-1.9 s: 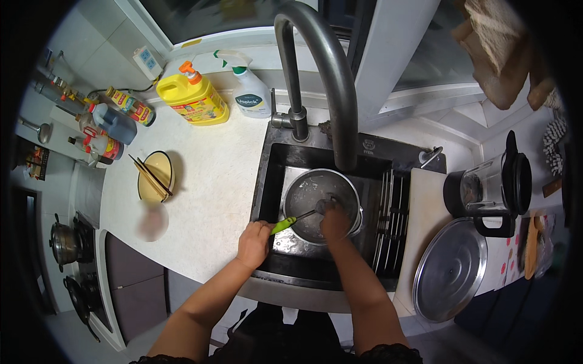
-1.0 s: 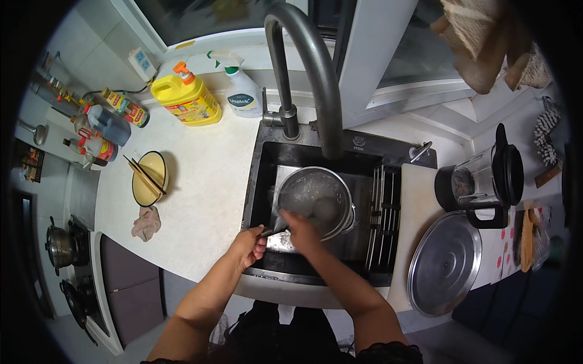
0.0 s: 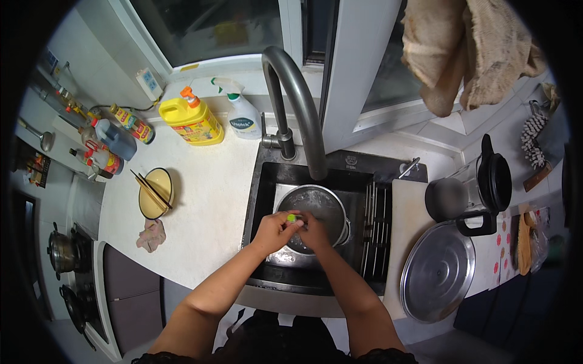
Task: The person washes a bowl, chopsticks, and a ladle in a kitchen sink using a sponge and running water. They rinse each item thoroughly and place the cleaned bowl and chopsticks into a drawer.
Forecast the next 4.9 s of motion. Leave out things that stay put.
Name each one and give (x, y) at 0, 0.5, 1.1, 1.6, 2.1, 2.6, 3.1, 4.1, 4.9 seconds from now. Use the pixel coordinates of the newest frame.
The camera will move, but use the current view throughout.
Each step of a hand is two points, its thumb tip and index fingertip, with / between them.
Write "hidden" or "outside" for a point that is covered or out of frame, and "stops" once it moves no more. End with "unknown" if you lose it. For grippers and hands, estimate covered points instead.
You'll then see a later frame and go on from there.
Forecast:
metal ladle with green handle: (297, 225) (325, 210) (322, 209) (326, 221) (305, 229) (293, 234) (282, 243) (298, 240) (323, 221)
gray scouring cloth: (302, 228) (314, 222) (312, 225) (312, 224) hidden hidden hidden (297, 245) (322, 229)
left hand: (301, 224)/(301, 215) (263, 140)/(267, 124) (268, 156)/(268, 129) (276, 129)/(262, 114) (296, 243)/(298, 252) (283, 255)/(280, 262) (256, 272)/(252, 271) (271, 259)/(274, 246) (284, 158)/(277, 152)
right hand: (301, 226)/(303, 212) (317, 211)/(322, 212) (315, 214)/(321, 215) (316, 219)/(320, 217) (308, 239)/(305, 229) (329, 223)/(331, 216) (338, 226)/(340, 225) (303, 220)/(297, 227) (326, 214)/(319, 212)

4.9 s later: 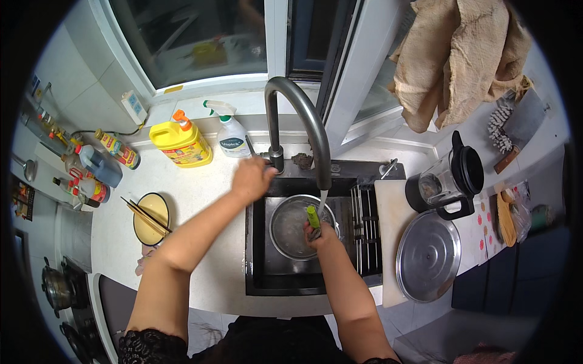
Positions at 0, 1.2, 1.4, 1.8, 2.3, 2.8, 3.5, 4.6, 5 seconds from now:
metal ladle with green handle: (315, 226) (293, 245) (290, 253) (288, 262) (297, 251) (298, 243) (292, 238) (325, 240) (335, 235)
gray scouring cloth: (315, 234) (334, 250) (327, 246) (311, 235) (309, 242) (323, 223) (332, 242) (328, 242) (337, 237)
left hand: (276, 173)/(268, 167) (283, 252)/(281, 259) (279, 262)/(277, 268) (274, 284)/(278, 272) (290, 275)/(289, 260) (279, 268)/(273, 256) (265, 259)/(262, 247) (271, 205)/(268, 191) (260, 146)/(248, 135)
right hand: (317, 219)/(310, 218) (334, 237)/(332, 239) (334, 225)/(337, 222) (315, 231)/(311, 218) (311, 227)/(306, 231) (316, 218)/(315, 219) (334, 235)/(332, 229) (331, 247)/(327, 237) (338, 243)/(337, 233)

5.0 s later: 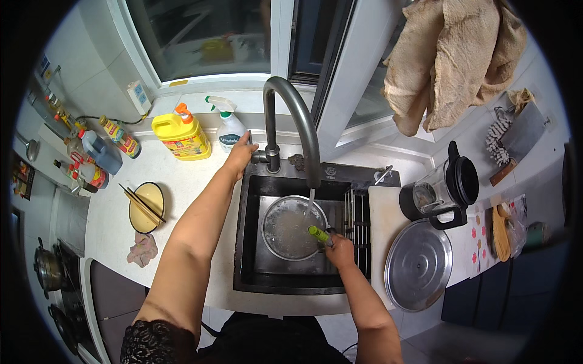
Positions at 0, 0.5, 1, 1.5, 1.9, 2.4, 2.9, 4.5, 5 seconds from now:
metal ladle with green handle: (326, 238) (312, 239) (283, 250) (263, 251) (266, 254) (206, 280) (64, 272) hidden hidden
gray scouring cloth: (328, 240) (318, 241) (291, 248) (283, 246) (275, 245) (263, 243) (97, 245) (29, 158) (29, 158)
left hand: (258, 145)/(248, 133) (262, 191)/(268, 204) (272, 267)/(266, 266) (243, 280)/(237, 265) (249, 285)/(243, 272) (195, 305)/(193, 286) (63, 281)/(62, 268) unknown
right hand: (329, 246)/(329, 236) (323, 246)/(322, 239) (300, 246)/(305, 239) (316, 231)/(323, 237) (312, 228)/(314, 214) (272, 239)/(267, 201) (103, 210)/(113, 194) (38, 130)/(37, 146) (37, 134)/(38, 146)

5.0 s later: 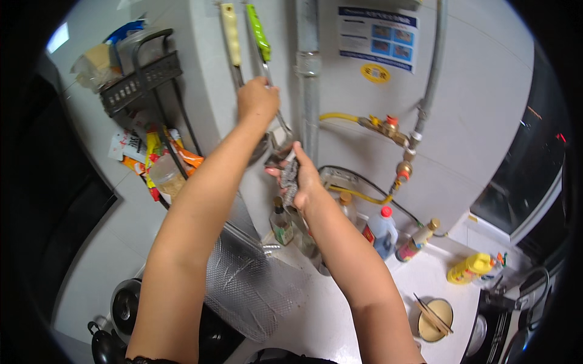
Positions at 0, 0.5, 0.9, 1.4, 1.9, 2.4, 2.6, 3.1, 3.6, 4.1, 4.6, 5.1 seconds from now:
metal ladle with green handle: (271, 86) (273, 100) (273, 100) (273, 100) (273, 100) (273, 100) (273, 100) hidden hidden hidden hidden hidden
gray scouring cloth: (290, 180) (349, 289) (438, 353) (456, 347) (457, 359) stops
yellow bowl with dark rim: (435, 319) (435, 319) (435, 319) (435, 319) (444, 339) (440, 344) stops
bunch of chopsticks: (433, 315) (433, 315) (433, 315) (432, 316) (437, 326) (443, 333) (448, 334) (464, 343) outside outside stops
left hand: (271, 87)/(262, 81) (315, 149)/(290, 119) (410, 324)/(402, 312) (413, 330)/(413, 328) (422, 347)/(423, 346) outside/(407, 361) outside outside outside outside outside outside
right hand: (299, 141)/(282, 161) (354, 255)/(336, 261) (449, 333)/(434, 336) (452, 349)/(458, 344) (433, 337)/(438, 332) (438, 337)/(440, 336) (445, 336)/(445, 336) (460, 345)/(460, 347) outside outside outside outside

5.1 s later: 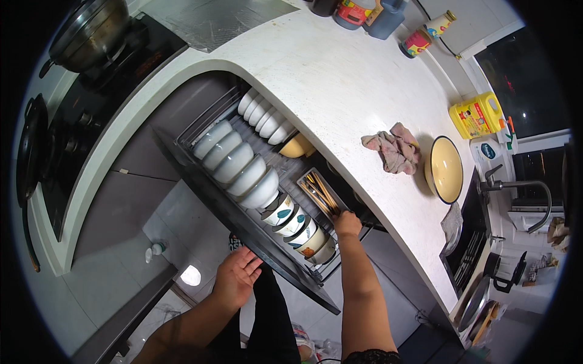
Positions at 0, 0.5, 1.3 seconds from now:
yellow bowl with dark rim: (445, 169) (445, 171) (484, 224)
bunch of chopsticks: (322, 197) (335, 204) (335, 204)
left hand: (238, 249)/(251, 247) (241, 243)/(255, 244) (240, 238)/(253, 242)
right hand: (334, 217)/(343, 215) (435, 198)/(443, 192) (485, 240)/(481, 241)

